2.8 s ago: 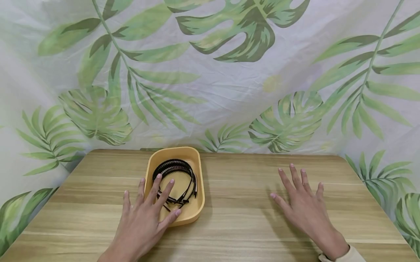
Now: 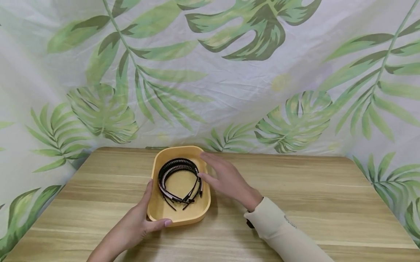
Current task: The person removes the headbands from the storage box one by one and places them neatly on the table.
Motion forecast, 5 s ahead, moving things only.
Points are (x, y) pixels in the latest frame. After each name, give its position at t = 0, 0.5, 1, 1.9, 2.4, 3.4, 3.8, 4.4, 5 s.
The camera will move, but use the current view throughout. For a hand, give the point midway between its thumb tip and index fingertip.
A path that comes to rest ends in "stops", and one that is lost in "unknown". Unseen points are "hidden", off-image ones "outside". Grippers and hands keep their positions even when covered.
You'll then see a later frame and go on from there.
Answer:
right hand: (192, 163) (183, 160) (181, 158) (176, 157) (175, 158) (177, 156) (177, 156) (178, 155) (181, 153)

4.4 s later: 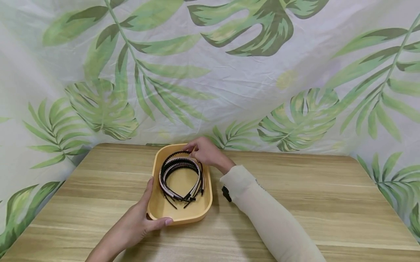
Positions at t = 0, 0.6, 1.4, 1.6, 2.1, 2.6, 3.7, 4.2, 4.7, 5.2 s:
black toothed headband: (181, 172) (184, 170) (195, 164) (201, 162) (214, 158) (225, 158) (233, 164) (233, 166) stops
right hand: (179, 153) (183, 151) (195, 145) (201, 143) (213, 141) (225, 141) (232, 149) stops

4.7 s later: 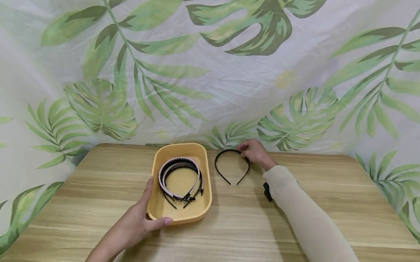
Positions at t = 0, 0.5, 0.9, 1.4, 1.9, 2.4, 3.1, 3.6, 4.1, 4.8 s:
right hand: (231, 152) (231, 152) (231, 152) (231, 152) (232, 152) (235, 151) (233, 152) (230, 151) (224, 152) (212, 153)

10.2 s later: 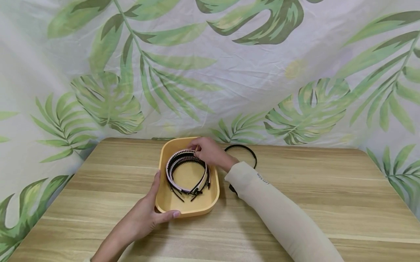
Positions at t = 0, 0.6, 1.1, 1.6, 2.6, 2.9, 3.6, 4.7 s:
pale pink headband with black tips: (187, 170) (188, 170) (187, 169) (187, 168) (201, 163) (209, 161) (222, 159) (246, 160)
right hand: (184, 151) (183, 150) (183, 150) (184, 148) (198, 143) (206, 141) (219, 139) (243, 141)

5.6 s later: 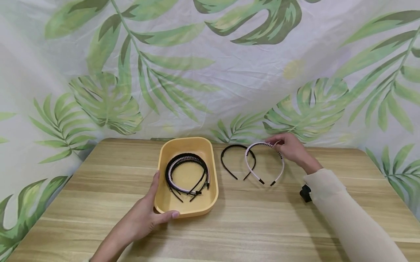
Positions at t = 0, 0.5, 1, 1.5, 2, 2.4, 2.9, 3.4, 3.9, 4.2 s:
pale pink headband with black tips: (264, 163) (274, 164) stops
right hand: (261, 144) (269, 145) (271, 147) stops

